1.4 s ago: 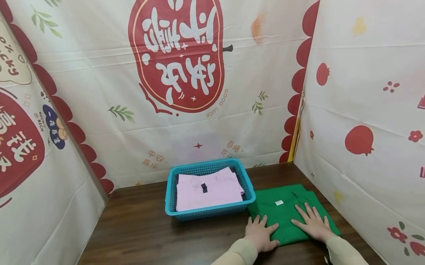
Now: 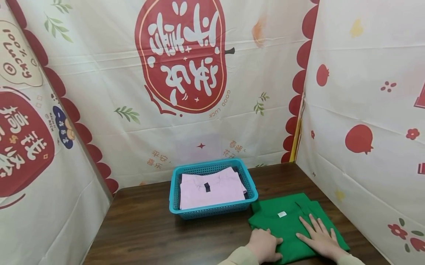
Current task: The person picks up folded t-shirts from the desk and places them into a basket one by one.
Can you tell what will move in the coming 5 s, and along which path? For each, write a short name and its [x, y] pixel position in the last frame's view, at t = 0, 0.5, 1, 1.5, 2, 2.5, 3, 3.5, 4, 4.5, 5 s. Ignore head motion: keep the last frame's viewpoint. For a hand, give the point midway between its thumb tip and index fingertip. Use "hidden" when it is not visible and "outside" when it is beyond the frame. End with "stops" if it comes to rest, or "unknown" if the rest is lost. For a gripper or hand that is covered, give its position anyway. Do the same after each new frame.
folded green t-shirt: [294, 227] [293, 231] [292, 233] [286, 237] [277, 238] [263, 240] [249, 242] [232, 244] [218, 246] stops
left hand: [291, 250] [290, 256] [287, 260] [282, 264] outside outside outside outside outside [205, 261] [182, 245]

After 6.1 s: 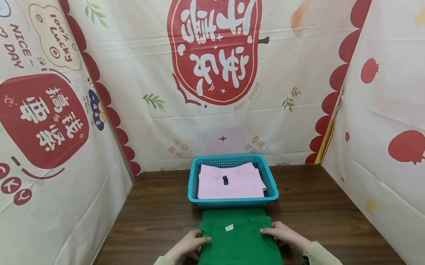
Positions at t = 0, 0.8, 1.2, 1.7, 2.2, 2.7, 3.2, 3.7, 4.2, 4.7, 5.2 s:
folded green t-shirt: [237, 239] [239, 239] [238, 239] [239, 240] [239, 240] [240, 241] [239, 241] [239, 240] [238, 237] [236, 231] [236, 224]
left hand: [216, 239] [217, 238] [217, 238] [217, 237] [218, 237] [217, 237] [215, 237] [214, 236] [211, 233] [209, 228] [209, 216]
right hand: [272, 232] [269, 230] [270, 230] [271, 229] [272, 229] [272, 230] [271, 231] [272, 231] [272, 227] [270, 219] [269, 206]

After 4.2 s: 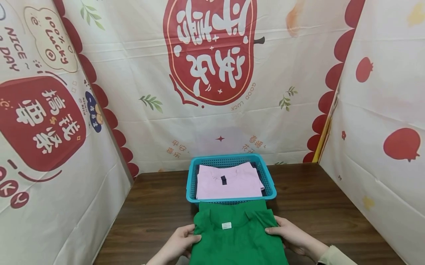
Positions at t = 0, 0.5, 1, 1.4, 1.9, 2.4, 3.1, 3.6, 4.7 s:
folded green t-shirt: [236, 236] [234, 231] [234, 223] [234, 213] [232, 199] [232, 188] [230, 177] stops
left hand: [210, 233] [207, 228] [207, 216] [208, 206] [208, 191] [208, 181] [207, 169] [207, 165] [211, 169]
right hand: [270, 226] [268, 218] [267, 205] [266, 194] [264, 181] [262, 173] [259, 160] [256, 158] [254, 162]

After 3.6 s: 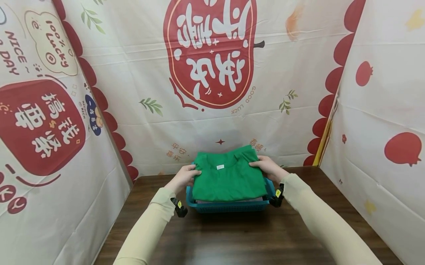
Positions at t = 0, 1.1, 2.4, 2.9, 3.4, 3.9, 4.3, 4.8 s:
folded green t-shirt: [228, 176] [229, 177] [229, 183] stops
left hand: [207, 169] [211, 172] [211, 176] [211, 179] [209, 179] [207, 180] [203, 179] [198, 176]
right hand: [256, 161] [254, 165] [255, 170] [256, 172] [258, 173] [260, 174] [262, 175] [268, 172]

